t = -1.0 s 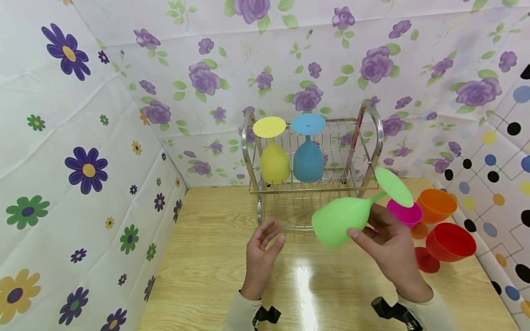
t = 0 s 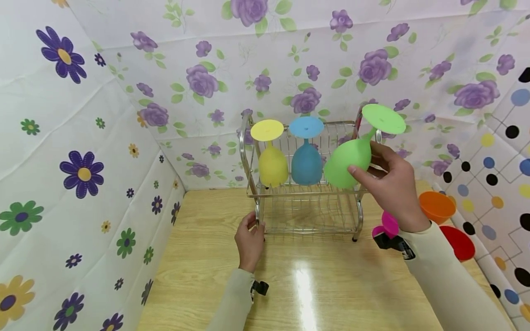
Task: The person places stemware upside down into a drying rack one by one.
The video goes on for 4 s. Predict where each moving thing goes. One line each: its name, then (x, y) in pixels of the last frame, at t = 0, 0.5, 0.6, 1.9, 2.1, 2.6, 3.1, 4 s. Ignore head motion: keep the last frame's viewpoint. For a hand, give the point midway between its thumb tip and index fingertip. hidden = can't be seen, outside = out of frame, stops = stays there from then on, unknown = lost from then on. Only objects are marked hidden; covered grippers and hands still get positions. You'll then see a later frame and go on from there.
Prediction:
green plastic goblet: (353, 156) (347, 152) (346, 152) (341, 158) stops
red plastic goblet: (458, 245) (458, 245) (458, 245) (458, 245) (458, 245) (458, 245) (458, 245) (458, 256)
right hand: (351, 155) (343, 150) (342, 151) (356, 162) (377, 174) (423, 200) (452, 224) (446, 245)

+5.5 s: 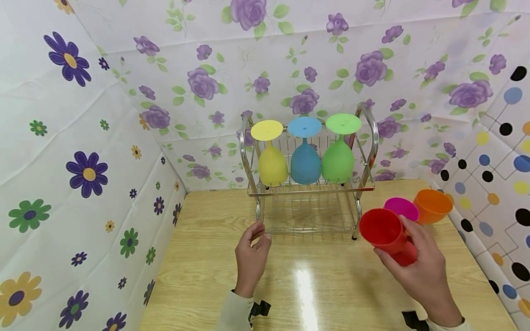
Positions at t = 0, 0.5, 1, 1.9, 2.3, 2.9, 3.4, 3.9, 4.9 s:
red plastic goblet: (388, 236) (352, 243) (335, 257) (332, 250) (326, 240) (318, 236) (316, 235) (312, 233) (299, 234)
left hand: (264, 226) (289, 241) (310, 250) (306, 249) (297, 246) (291, 242) (280, 239) (264, 230) (254, 221)
right hand: (381, 233) (339, 241) (320, 256) (327, 253) (340, 240) (324, 231) (323, 232) (317, 231) (298, 230)

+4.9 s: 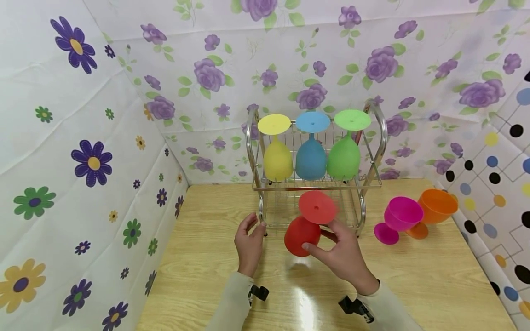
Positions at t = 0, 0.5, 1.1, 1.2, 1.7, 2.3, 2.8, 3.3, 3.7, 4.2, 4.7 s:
red plastic goblet: (306, 231) (296, 226) (289, 216) (288, 214) (283, 205) (281, 209) stops
right hand: (302, 227) (291, 223) (285, 214) (284, 212) (279, 203) (276, 208) (288, 208) (322, 211) (353, 218) (380, 225) (403, 223)

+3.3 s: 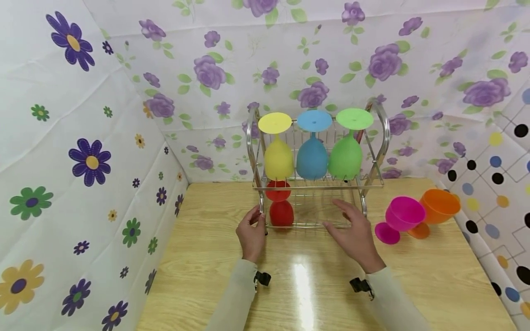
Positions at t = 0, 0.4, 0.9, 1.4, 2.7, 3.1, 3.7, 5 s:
magenta plastic goblet: (402, 217) (402, 217) (402, 217) (402, 217) (404, 212) (397, 215) (381, 223) (336, 256)
left hand: (260, 208) (260, 208) (260, 208) (260, 208) (260, 209) (259, 209) (260, 220) (307, 251)
right hand: (323, 210) (354, 218) (382, 225) (405, 223) (399, 210) (392, 214) (376, 223) (324, 259)

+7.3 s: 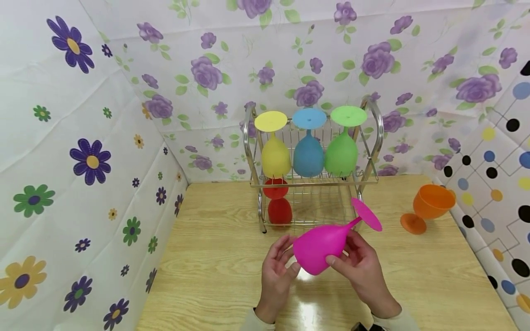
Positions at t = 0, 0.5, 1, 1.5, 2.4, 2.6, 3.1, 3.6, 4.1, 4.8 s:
magenta plastic goblet: (325, 244) (325, 232) (318, 226) (315, 219) (307, 204) stops
left hand: (291, 244) (272, 231) (259, 219) (258, 213) (259, 209) stops
right hand: (326, 240) (322, 228) (313, 222) (308, 216) (302, 202) (302, 200) (301, 203) (308, 200) (336, 204) (391, 205)

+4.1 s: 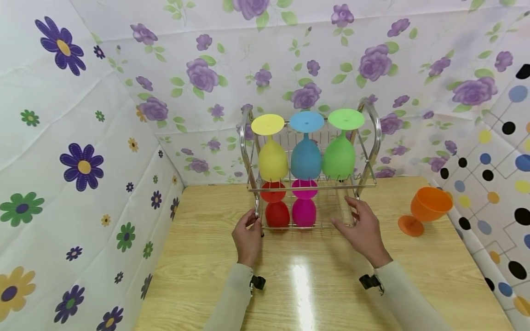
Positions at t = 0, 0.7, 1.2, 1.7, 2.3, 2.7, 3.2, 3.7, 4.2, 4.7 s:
orange plastic goblet: (428, 208) (428, 208) (428, 208) (429, 208) (427, 207) (423, 205) (402, 218) (363, 234) (336, 261) (331, 273)
left hand: (256, 212) (255, 212) (256, 212) (255, 212) (256, 212) (256, 213) (253, 219) (271, 245) (293, 257) (306, 263)
right hand: (334, 207) (389, 208) (422, 203) (427, 199) (423, 202) (421, 201) (398, 213) (357, 231) (328, 258) (314, 273)

